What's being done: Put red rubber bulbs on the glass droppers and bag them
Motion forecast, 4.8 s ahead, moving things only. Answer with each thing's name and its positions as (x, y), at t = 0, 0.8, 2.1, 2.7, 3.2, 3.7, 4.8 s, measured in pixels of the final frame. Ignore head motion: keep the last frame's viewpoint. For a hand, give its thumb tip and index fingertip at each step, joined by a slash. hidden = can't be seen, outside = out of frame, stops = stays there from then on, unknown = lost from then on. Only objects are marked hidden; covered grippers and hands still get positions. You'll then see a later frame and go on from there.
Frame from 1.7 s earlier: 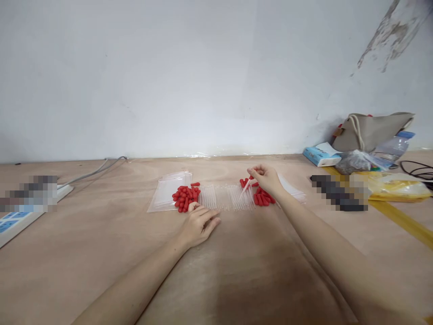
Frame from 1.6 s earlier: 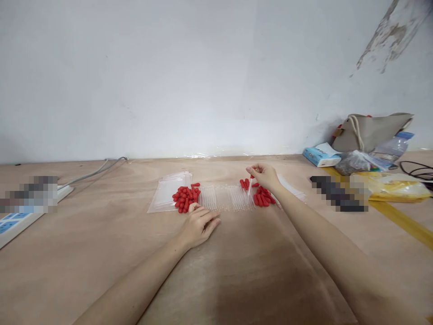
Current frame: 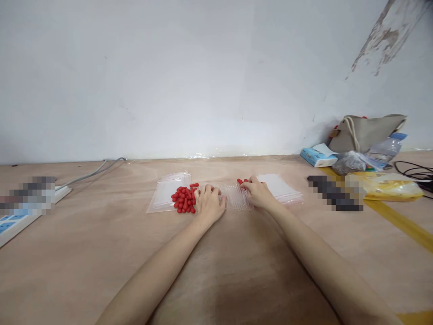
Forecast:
red rubber bulb: hidden (247, 185) (230, 213) (230, 216) (229, 217) (232, 209) (234, 187)
clear glass dropper tube: hidden (218, 186) (219, 213) (220, 216) (219, 218) (222, 215) (243, 195)
left hand: (225, 195)/(221, 195) (227, 186)/(224, 189) (216, 215)/(218, 213) (217, 218)/(221, 216) (218, 219)/(221, 218) (221, 223)/(223, 215) (220, 221)/(223, 221)
right hand: (247, 188)/(240, 187) (246, 188)/(243, 187) (229, 216)/(224, 212) (229, 218)/(226, 218) (225, 220)/(225, 219) (226, 213)/(227, 205) (263, 181)/(260, 182)

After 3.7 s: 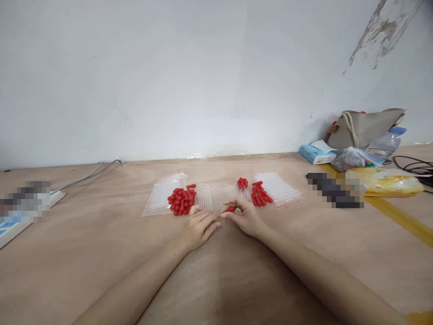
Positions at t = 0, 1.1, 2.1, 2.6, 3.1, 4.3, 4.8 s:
red rubber bulb: (230, 209) (232, 187) (232, 187) (237, 182) stops
clear glass dropper tube: (221, 216) (241, 195) (241, 194) (242, 193) hidden hidden hidden
red rubber bulb: hidden hidden hidden hidden (245, 190) (242, 208) (229, 211)
clear glass dropper tube: hidden hidden hidden hidden hidden (216, 195) (215, 214)
left hand: (218, 224)/(221, 217) (217, 223)/(221, 222) (213, 217)/(212, 219) (214, 217)/(214, 220) (213, 216)/(211, 219) (220, 191)/(220, 193) (209, 218)/(214, 215)
right hand: (224, 215)/(224, 206) (261, 179)/(258, 180) (247, 186)/(242, 189) (242, 188)/(246, 192) (243, 188)/(248, 195) (243, 211)/(238, 209) (230, 214)/(223, 210)

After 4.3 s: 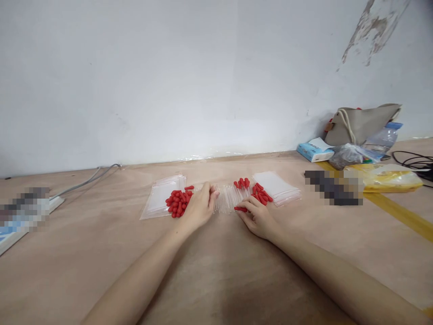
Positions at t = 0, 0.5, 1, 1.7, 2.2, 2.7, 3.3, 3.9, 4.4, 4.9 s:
red rubber bulb: (240, 209) (227, 212) (226, 215) (225, 222) (225, 222) (237, 193) (246, 182) stops
clear glass dropper tube: (214, 196) (213, 215) (215, 216) (217, 223) (217, 223) (231, 205) (251, 196) (251, 196) (251, 196) hidden
red rubber bulb: hidden hidden hidden hidden hidden hidden hidden (260, 187) (262, 185) (235, 202)
left hand: (217, 192)/(217, 194) (207, 220)/(212, 216) (209, 221)/(214, 221) (211, 225)/(215, 228) (212, 225)/(217, 226) (216, 225)/(218, 213) (216, 226)/(220, 225) (216, 226)/(219, 226) (206, 204)/(207, 204) (213, 194)/(207, 194)
right hand: (241, 211)/(237, 210) (228, 215)/(221, 211) (227, 218)/(220, 214) (227, 225)/(222, 225) (224, 224)/(219, 224) (237, 189)/(236, 184) (246, 177)/(248, 174) (259, 186)/(263, 186) (260, 181)/(262, 181) (235, 204)/(232, 200)

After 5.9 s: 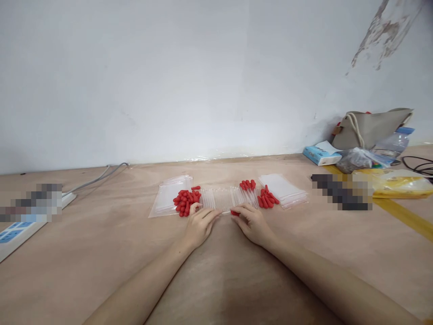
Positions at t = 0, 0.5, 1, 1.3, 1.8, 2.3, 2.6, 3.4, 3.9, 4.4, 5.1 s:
red rubber bulb: (235, 213) (234, 216) (232, 218) (232, 219) (239, 205) (252, 180) (254, 184) (254, 184) hidden hidden hidden
clear glass dropper tube: (225, 213) (225, 216) (224, 218) (225, 219) (229, 214) (254, 194) (257, 196) hidden hidden hidden hidden
red rubber bulb: hidden hidden hidden hidden hidden hidden hidden (266, 183) (236, 211) (238, 208) (232, 217)
clear glass dropper tube: hidden hidden hidden hidden hidden hidden hidden hidden hidden (225, 191) (221, 217)
left hand: (216, 216)/(222, 213) (213, 217)/(224, 215) (214, 219)/(224, 217) (216, 219)/(225, 218) (225, 224)/(229, 216) (223, 222)/(227, 219) (222, 222)/(227, 219) (220, 216)/(218, 217) (216, 195)/(211, 194) (221, 194)/(220, 195) (215, 222)/(220, 217)
right hand: (235, 217)/(228, 211) (235, 218)/(230, 216) (232, 221)/(228, 220) (230, 222)/(227, 221) (235, 207)/(234, 197) (248, 178)/(251, 179) (254, 177)/(259, 179) (263, 181)/(267, 185) (238, 212)/(242, 215) (238, 211)/(238, 205) (233, 220)/(227, 217)

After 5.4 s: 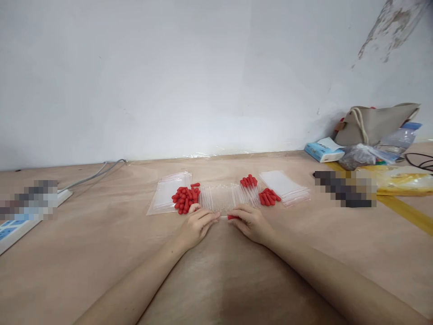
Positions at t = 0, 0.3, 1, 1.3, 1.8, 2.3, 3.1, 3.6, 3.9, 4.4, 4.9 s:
red rubber bulb: (232, 217) (231, 219) (231, 222) (230, 221) (229, 220) (256, 170) (253, 180) hidden hidden hidden hidden
clear glass dropper tube: (222, 217) (223, 219) (223, 222) (222, 222) (222, 221) (251, 184) (257, 193) hidden hidden hidden hidden
red rubber bulb: hidden hidden hidden hidden hidden hidden hidden (272, 181) (269, 178) (233, 209) (233, 211)
left hand: (216, 220)/(221, 216) (216, 222)/(220, 221) (218, 224)/(222, 222) (220, 224)/(223, 223) (220, 222)/(223, 222) (220, 222)/(225, 213) (222, 223)/(226, 220) (221, 223)/(226, 221) (221, 224)/(226, 221) (210, 198)/(208, 197) (215, 192)/(211, 194)
right hand: (233, 219)/(227, 217) (233, 221)/(227, 218) (230, 223)/(229, 224) (229, 224)/(229, 224) (228, 223)/(225, 220) (253, 165)/(250, 159) (270, 187)/(266, 187) (263, 184)/(264, 186) (262, 179)/(266, 180) (230, 212)/(229, 209) (232, 214)/(227, 210)

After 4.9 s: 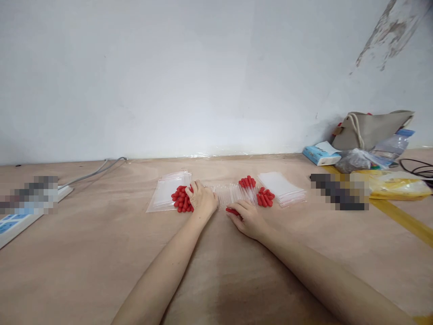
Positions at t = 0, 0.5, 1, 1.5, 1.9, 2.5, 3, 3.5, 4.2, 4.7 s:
red rubber bulb: (231, 210) (232, 209) (231, 212) (231, 214) (231, 217) (228, 217) (257, 173) (250, 178) stops
clear glass dropper tube: hidden (213, 206) (220, 212) (222, 214) (223, 217) (221, 217) (246, 188) (251, 192) stops
left hand: (214, 192)/(210, 194) (209, 208)/(212, 205) (214, 214)/(219, 211) (212, 216)/(222, 213) (214, 220)/(223, 216) (217, 220)/(223, 217) (218, 218)/(223, 208) (219, 219)/(225, 212) (210, 197)/(207, 199) (212, 189)/(208, 190)
right hand: (230, 214)/(225, 210) (231, 211)/(227, 209) (230, 216)/(228, 214) (232, 216)/(225, 214) (231, 220)/(226, 218) (227, 220)/(222, 216) (252, 172)/(249, 169) (248, 178)/(250, 177) (263, 191)/(261, 191) (263, 174)/(260, 171)

